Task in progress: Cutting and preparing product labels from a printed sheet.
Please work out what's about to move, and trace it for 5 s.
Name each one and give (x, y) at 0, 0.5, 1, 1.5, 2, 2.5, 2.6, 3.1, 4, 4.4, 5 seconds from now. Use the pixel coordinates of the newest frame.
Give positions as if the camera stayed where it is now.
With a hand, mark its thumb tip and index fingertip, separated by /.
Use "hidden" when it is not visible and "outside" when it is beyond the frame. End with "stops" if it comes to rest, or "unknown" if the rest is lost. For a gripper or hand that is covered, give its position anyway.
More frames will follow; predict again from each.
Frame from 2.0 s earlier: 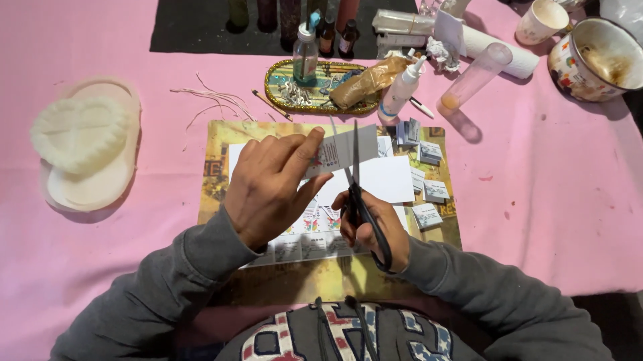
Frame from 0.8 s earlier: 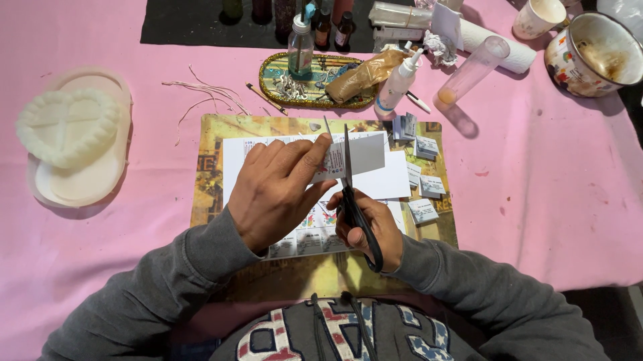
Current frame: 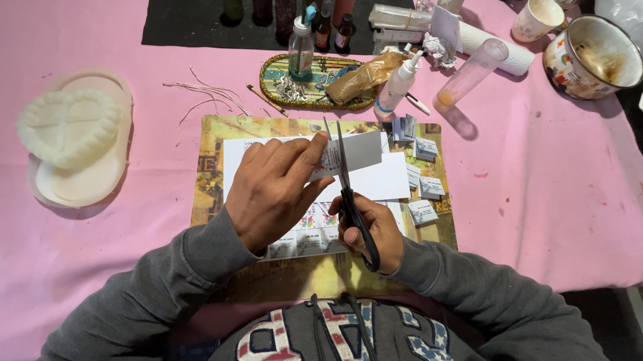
black-handled scissors: (349, 199) (349, 198) (349, 198) (350, 198) (369, 192) (413, 154) (417, 151) (391, 174) (352, 210) stops
printed paper label: (333, 157) (330, 158) (330, 158) (329, 159) (322, 166) (338, 183) (342, 179) (326, 153) stops
left hand: (327, 184)/(322, 133) (327, 183)/(320, 131) (327, 184)/(321, 131) (328, 185)/(322, 132) (332, 188)/(322, 133) (354, 219)/(343, 151) (347, 214)/(339, 143) (324, 184)/(334, 150) (328, 182)/(328, 145) (330, 185)/(331, 147) (328, 181)/(327, 144)
right hand: (353, 236)/(332, 215) (349, 235)/(333, 219) (348, 233)/(334, 219) (345, 232)/(337, 221) (356, 221)/(346, 208) (370, 182)/(384, 164) (375, 175)/(388, 158) (382, 196)/(368, 176) (358, 247)/(330, 219) (358, 244)/(330, 217) (353, 243)/(334, 226)

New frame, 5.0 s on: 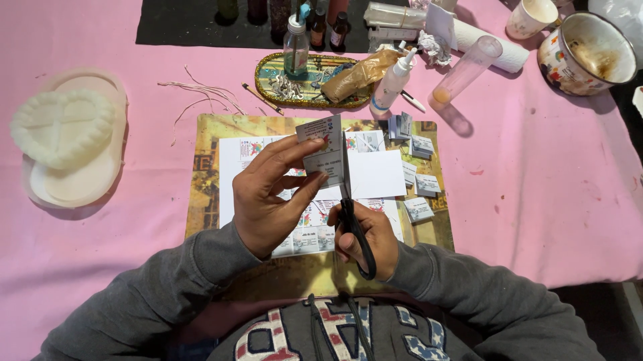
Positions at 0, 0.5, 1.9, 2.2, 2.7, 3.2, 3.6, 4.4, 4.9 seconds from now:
black-handled scissors: (348, 206) (347, 204) (354, 206) (355, 205) (381, 184) (421, 173) (350, 206) stops
printed paper label: (321, 152) (320, 152) (332, 165) (333, 167) (325, 170) (320, 186) (306, 173) (311, 178) (311, 178)
left hand: (323, 180)/(321, 142) (322, 180)/(319, 141) (330, 194)/(330, 153) (332, 196)/(331, 154) (322, 188)/(322, 159) (332, 195)/(329, 181) (317, 175)/(316, 175) (322, 181)/(322, 181) (323, 181)/(322, 182)
right hand: (349, 241)/(330, 225) (343, 239)/(333, 225) (338, 239)/(337, 226) (338, 236)/(336, 224) (358, 212)/(349, 194) (373, 192)/(383, 175) (356, 243)/(328, 211) stops

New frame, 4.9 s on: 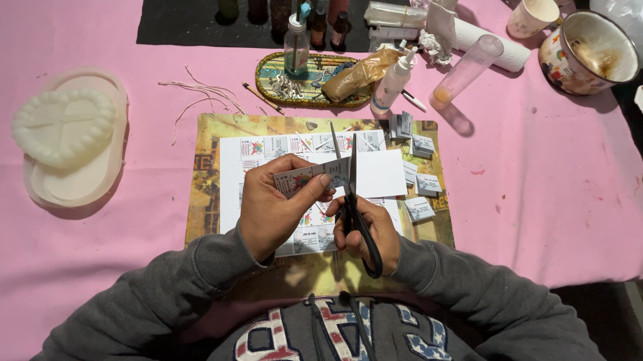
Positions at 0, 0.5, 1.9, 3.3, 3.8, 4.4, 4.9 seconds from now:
black-handled scissors: (352, 203) (352, 202) (351, 202) (358, 224) (349, 231) stops
printed paper label: (312, 178) (313, 177) (309, 174) (313, 166) (337, 196) (328, 172) (333, 171)
left hand: (324, 181)/(323, 181) (323, 180)/(322, 180) (320, 175)/(319, 178) (305, 172)/(303, 168) (330, 192)/(327, 187) (296, 165)/(309, 158) (340, 200)/(334, 171)
right hand: (356, 239)/(330, 213) (357, 241)/(330, 214) (348, 235)/(335, 220) (352, 243)/(372, 208) (364, 202)/(367, 179) (349, 173)/(349, 166) (352, 181)/(356, 165)

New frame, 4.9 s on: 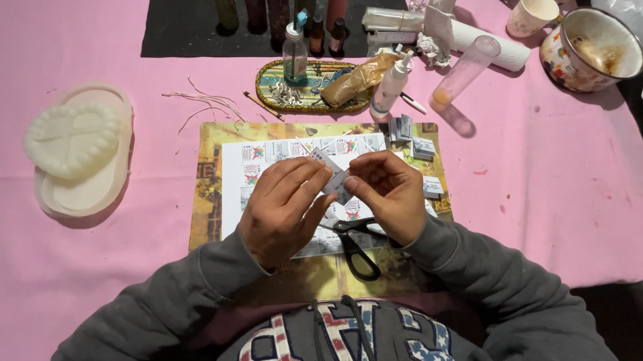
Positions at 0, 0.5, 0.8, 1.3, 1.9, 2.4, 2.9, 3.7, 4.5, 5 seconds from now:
printed paper label: (330, 174) (333, 179) (337, 170) (338, 169) (334, 192) (331, 190) (331, 189) (333, 193) (331, 198) (330, 202)
left hand: (337, 202)/(329, 174) (329, 205)/(322, 174) (314, 229)/(304, 225) (330, 246)/(355, 228) (338, 211)/(334, 171) (334, 204)/(335, 181) (332, 197)/(330, 179) (326, 197)/(328, 173) (326, 196)/(323, 181) (325, 198)/(322, 185)
right hand: (350, 184)/(353, 167) (352, 189)/(357, 171) (355, 178)/(357, 162) (356, 177)/(360, 161) (349, 198)/(357, 175) (346, 204)/(352, 171) (345, 203)/(350, 169) (346, 199)/(349, 178) (346, 207)/(345, 181) (345, 209)/(347, 186)

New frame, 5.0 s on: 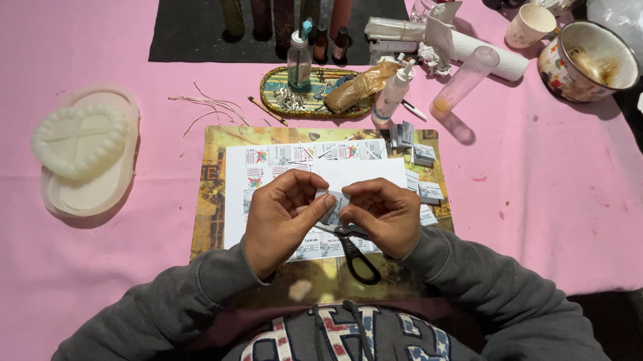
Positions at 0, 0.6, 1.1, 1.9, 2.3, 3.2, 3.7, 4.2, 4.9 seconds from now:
printed paper label: (333, 206) (331, 207) (335, 205) (332, 205) (336, 197) (333, 195) (337, 193) (337, 204) (345, 195)
left hand: (328, 202)/(325, 189) (330, 204)/(326, 190) (327, 204)/(330, 195) (323, 199)/(322, 199) (323, 192)/(322, 191) (320, 193)/(311, 195) (324, 196)/(317, 196) (330, 196)/(325, 193) (326, 189)/(340, 194)
right hand: (347, 214)/(349, 191) (345, 209)/(342, 199) (347, 205)/(344, 198) (345, 204)/(344, 198) (348, 200)/(348, 194) (347, 198)/(346, 191) (350, 192)/(350, 183) (346, 197)/(346, 192) (357, 183)/(350, 181)

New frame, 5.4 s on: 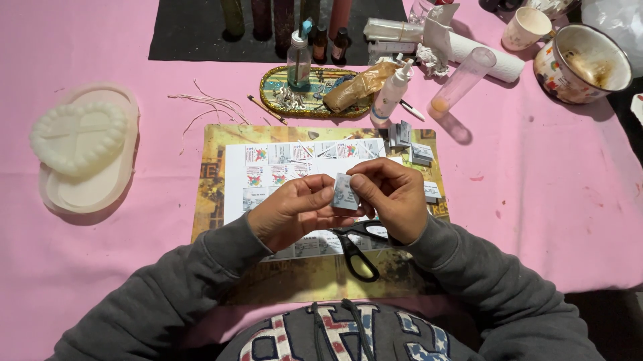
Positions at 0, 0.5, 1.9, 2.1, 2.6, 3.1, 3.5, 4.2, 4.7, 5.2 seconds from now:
black-handled scissors: (346, 234) (346, 234) (346, 234) (346, 234) (346, 234) (346, 234) (344, 232) (377, 217) (361, 229) (363, 227)
printed paper label: (346, 192) (344, 193) (339, 193) (338, 194) (343, 195) (335, 188) (332, 185) (332, 184) (339, 194) (340, 195)
left hand: (328, 188)/(347, 188) (330, 197)/(335, 183) (324, 191)/(333, 183) (328, 198)/(329, 184) (330, 202)/(332, 195) (321, 195)/(321, 189) (316, 186)/(317, 179) (313, 185)/(312, 179) (323, 195)/(323, 189) (324, 196)/(324, 190)
right hand: (356, 180)/(351, 178) (354, 181)/(345, 172) (365, 188)/(357, 185) (363, 186)/(359, 168) (355, 196)/(358, 180) (362, 185)/(360, 169) (356, 255)/(355, 218) (372, 257)/(365, 226) (370, 274)/(343, 236) (370, 272)/(345, 234)

